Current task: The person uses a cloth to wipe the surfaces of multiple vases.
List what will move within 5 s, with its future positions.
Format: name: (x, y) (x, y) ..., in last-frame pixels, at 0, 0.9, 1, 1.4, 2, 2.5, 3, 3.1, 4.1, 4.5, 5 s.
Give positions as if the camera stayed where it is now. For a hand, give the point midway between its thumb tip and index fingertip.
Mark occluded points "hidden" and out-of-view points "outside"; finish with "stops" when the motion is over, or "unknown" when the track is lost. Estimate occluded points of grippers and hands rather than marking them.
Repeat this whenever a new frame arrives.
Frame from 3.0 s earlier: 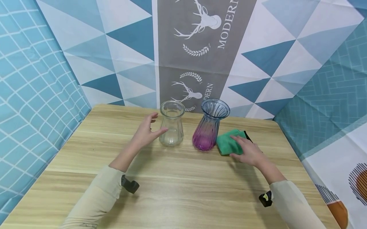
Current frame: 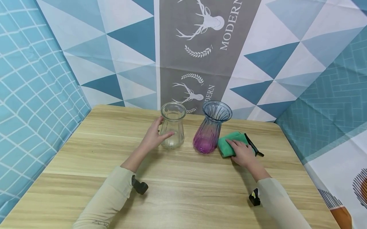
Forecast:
green cloth with black trim: (232, 144) (231, 142) (231, 142) (235, 149) (228, 155) (217, 155) (207, 151) (204, 149) (191, 140) (188, 139) (187, 140)
right hand: (227, 149) (230, 144) (231, 143) (233, 140) (224, 146) (214, 145) (203, 141) (200, 139) (187, 130) (186, 128) (182, 129)

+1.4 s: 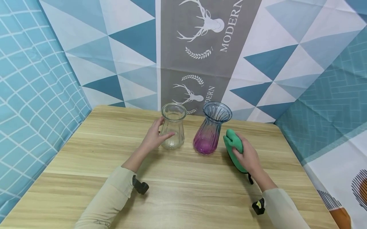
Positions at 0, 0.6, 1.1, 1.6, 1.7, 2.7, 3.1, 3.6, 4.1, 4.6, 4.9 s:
green cloth with black trim: (235, 149) (228, 155) (217, 155) (207, 151) (204, 149) (192, 141) (189, 139) (187, 141) (188, 146) (187, 140) (185, 140)
right hand: (233, 140) (224, 146) (214, 145) (203, 141) (200, 139) (188, 130) (186, 129) (182, 129) (182, 136) (184, 129) (180, 129)

